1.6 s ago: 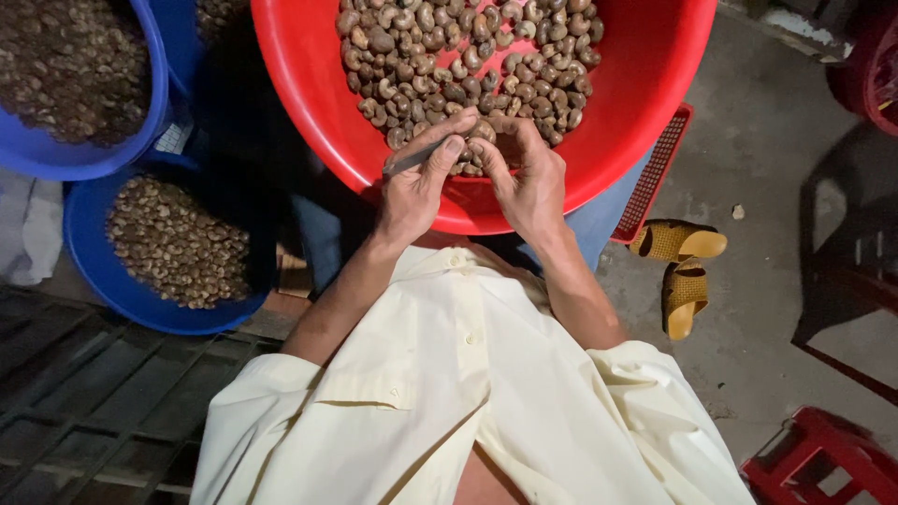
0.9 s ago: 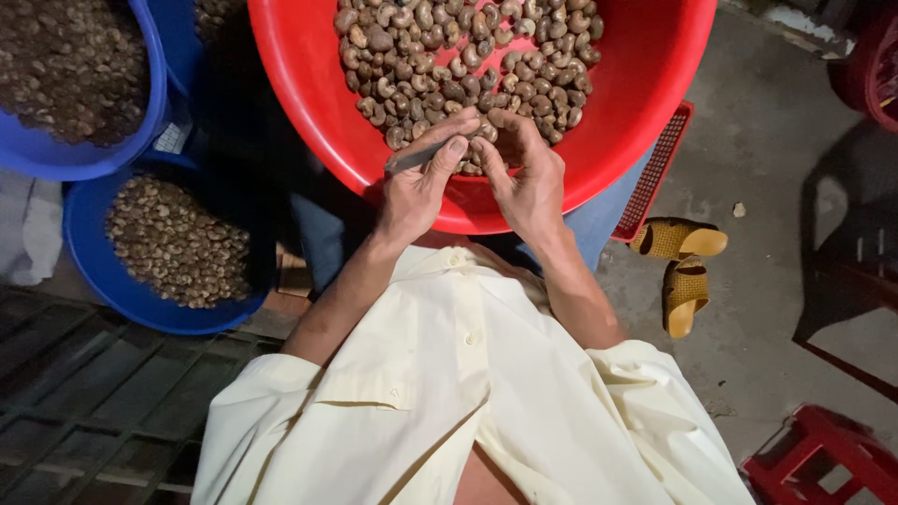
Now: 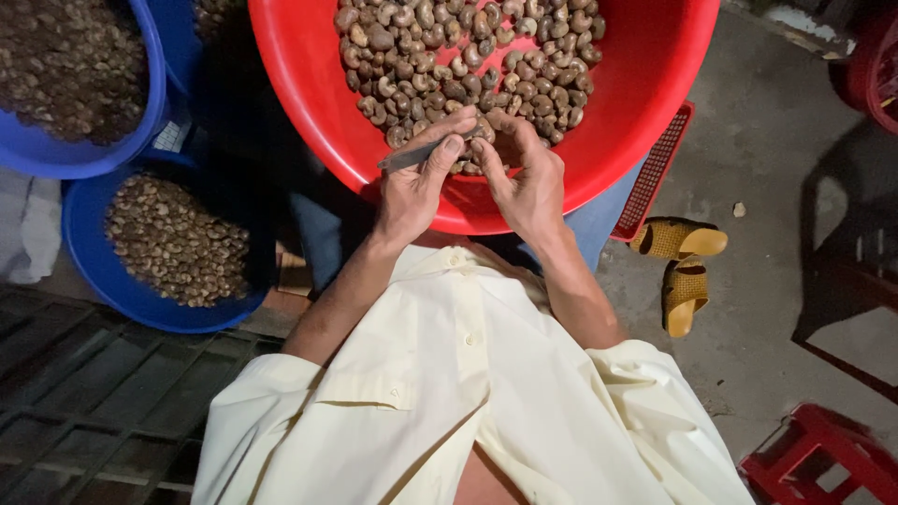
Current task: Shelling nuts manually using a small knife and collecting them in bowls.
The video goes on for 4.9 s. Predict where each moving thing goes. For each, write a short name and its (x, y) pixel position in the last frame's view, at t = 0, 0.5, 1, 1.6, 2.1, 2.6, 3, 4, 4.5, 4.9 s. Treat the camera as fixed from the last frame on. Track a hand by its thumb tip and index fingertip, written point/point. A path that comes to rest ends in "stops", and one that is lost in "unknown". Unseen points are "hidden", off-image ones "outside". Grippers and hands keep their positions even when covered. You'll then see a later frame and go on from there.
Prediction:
small flat metal knife: (421, 154) (420, 151) (422, 152) (424, 153) (428, 157) (428, 161) (461, 181) (474, 205) (462, 204) (438, 158)
brown cashew nut: (484, 132) (483, 132) (483, 130) (479, 134) (493, 123) (494, 130) (710, 119) hidden hidden hidden
left hand: (456, 139)/(473, 119) (453, 137)/(470, 118) (453, 136)/(471, 117) (454, 137)/(471, 117) (457, 147)/(472, 120) (464, 149)/(479, 125) (492, 185)/(503, 167) (498, 208)/(504, 192) (486, 205)/(497, 192) (470, 150)/(484, 136)
right hand: (479, 142)/(490, 119) (478, 141)/(488, 125) (482, 139)/(484, 125) (489, 137)/(480, 124) (506, 133)/(489, 123) (502, 134)/(493, 128) (724, 124)/(720, 116) (546, 112)/(543, 75) (522, 137)/(528, 122) (501, 126)/(491, 121)

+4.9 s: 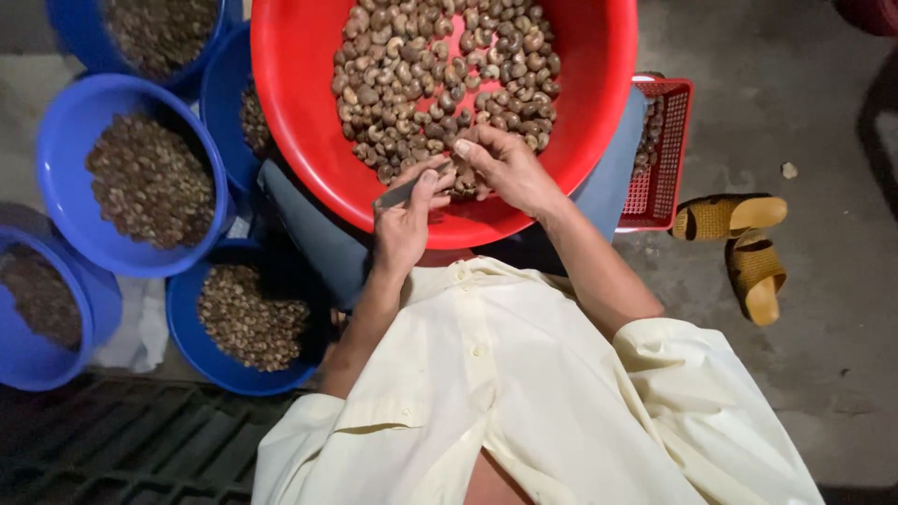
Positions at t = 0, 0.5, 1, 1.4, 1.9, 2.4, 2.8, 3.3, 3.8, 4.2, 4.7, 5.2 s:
small flat metal knife: (407, 189) (400, 180) (407, 181) (416, 179) (419, 176) (406, 169) (407, 173) (395, 175) (409, 182) (409, 180) (391, 169) (439, 215)
brown cashew nut: (456, 144) (454, 147) (461, 153) (463, 152) (472, 156) (463, 152) (466, 154) (458, 155) (465, 152) (474, 147) (512, 134) hidden
left hand: (431, 176)/(444, 161) (418, 168)/(431, 151) (431, 165)/(443, 146) (443, 164)/(452, 147) (449, 163)/(460, 149) (439, 155)/(448, 141) (439, 160)/(450, 146) (422, 158)/(434, 141) (439, 164)/(448, 148) (439, 162)/(449, 146) (419, 155)/(429, 140) (463, 218)/(473, 205)
right hand: (463, 149)/(456, 147) (458, 160)/(449, 143) (472, 158)/(460, 131) (470, 163)/(463, 132) (465, 175)/(467, 140) (464, 169)/(464, 141) (466, 166)/(466, 139) (462, 172)/(461, 145) (467, 160)/(457, 138) (479, 159)/(470, 132) (512, 136)/(507, 110) (676, 160)/(676, 158)

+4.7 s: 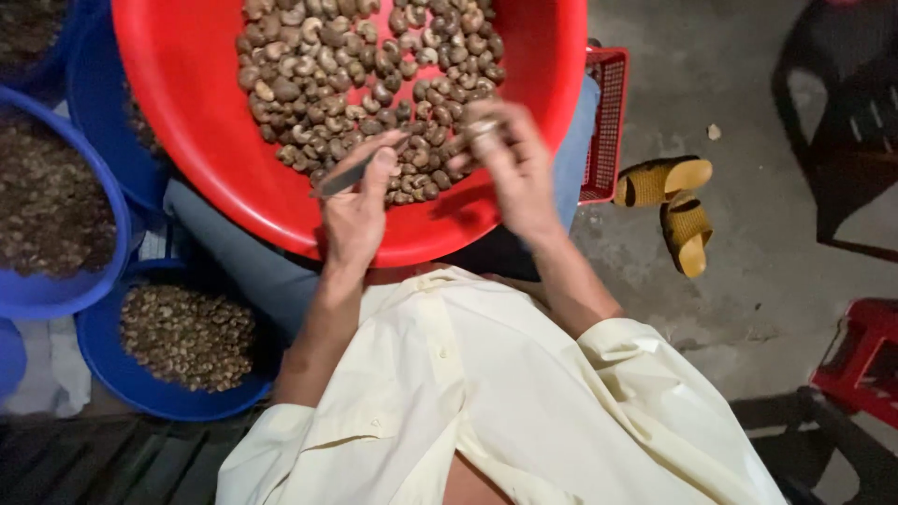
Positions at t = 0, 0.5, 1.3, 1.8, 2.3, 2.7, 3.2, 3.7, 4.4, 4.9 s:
small flat metal knife: (354, 173) (410, 217) (416, 253) (341, 166) (382, 174) (373, 175) (372, 176) (377, 179) (376, 181) (345, 172)
brown cashew nut: hidden hidden hidden hidden (434, 145) (430, 151) (428, 147) (430, 151) (434, 146) (671, 66)
left hand: (384, 155)/(393, 138) (436, 218)/(444, 203) (436, 248)/(433, 232) (373, 153)/(375, 133) (414, 162)/(422, 144) (406, 158)/(415, 140) (401, 153)/(409, 137) (409, 161)/(416, 148) (416, 159)/(422, 143) (372, 156)/(379, 135)
right hand: (482, 129)/(473, 102) (626, 139)/(626, 137) (517, 70)/(501, 35) (464, 108)/(464, 95) (430, 162)/(431, 126) (431, 167)/(430, 132) (435, 159)/(428, 133) (430, 165)/(426, 145) (437, 160)/(434, 132) (671, 77)/(679, 62)

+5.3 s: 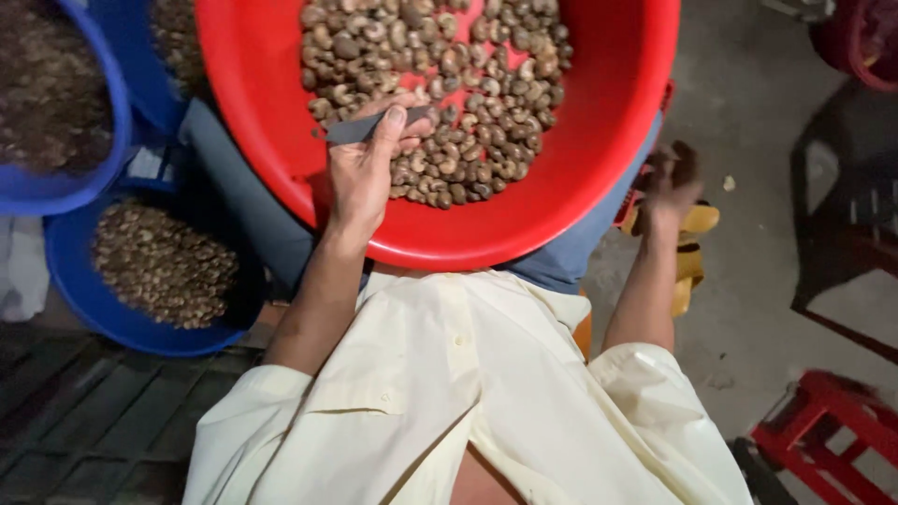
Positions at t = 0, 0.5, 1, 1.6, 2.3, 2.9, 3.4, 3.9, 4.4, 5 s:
small flat metal knife: (368, 128) (346, 130) (359, 136) (397, 139) (405, 149) (411, 154) (416, 159) (415, 164) (411, 165) (382, 148)
brown cashew nut: hidden hidden hidden (458, 115) (470, 125) (471, 141) (472, 147) (471, 149) (472, 157) (690, 127)
left hand: (397, 117)/(408, 98) (372, 116)/(388, 96) (385, 126)/(401, 108) (432, 125)/(446, 104) (442, 133)/(459, 115) (454, 144)/(472, 132) (462, 154)/(474, 144) (460, 158)/(473, 146) (453, 159)/(469, 146) (411, 139)/(426, 123)
right hand: (669, 155)/(675, 141) (485, 29)/outside (453, 48)/(447, 21) (474, 127)/(459, 101) (473, 143)/(480, 113) (466, 159)/(478, 120) (466, 168)/(478, 128) (463, 170)/(480, 133) (459, 178)/(477, 142) (687, 128)/(699, 119)

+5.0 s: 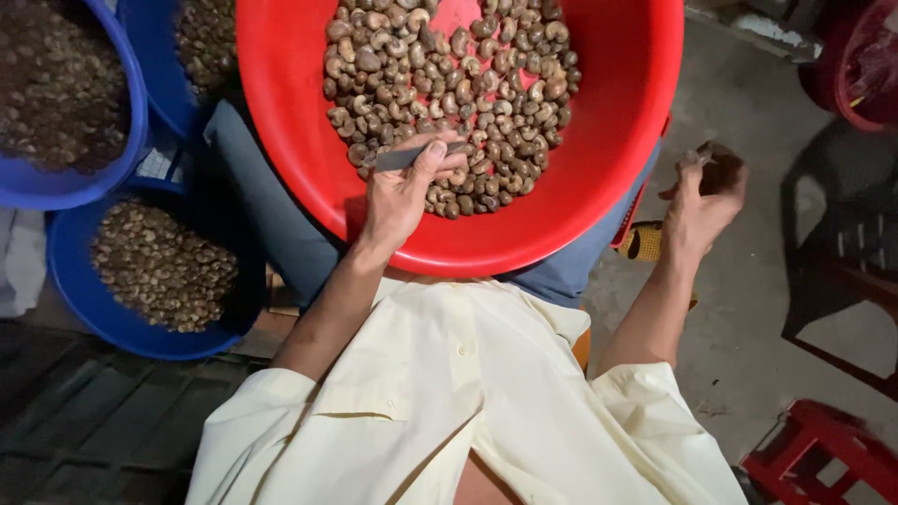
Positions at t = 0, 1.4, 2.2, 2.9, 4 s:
small flat metal knife: (410, 157) (388, 153) (428, 167) (427, 168) (438, 172)
brown cashew nut: hidden (466, 113) (495, 136) (499, 141) (491, 139)
left hand: (439, 150)/(452, 136) (413, 143)/(427, 125) (472, 154)/(485, 139) (470, 155)/(484, 138) (477, 153)/(489, 136)
right hand: (695, 155)/(705, 148) (463, 127)/(462, 101) (496, 154)/(500, 116) (500, 156)/(508, 122) (497, 154)/(500, 123)

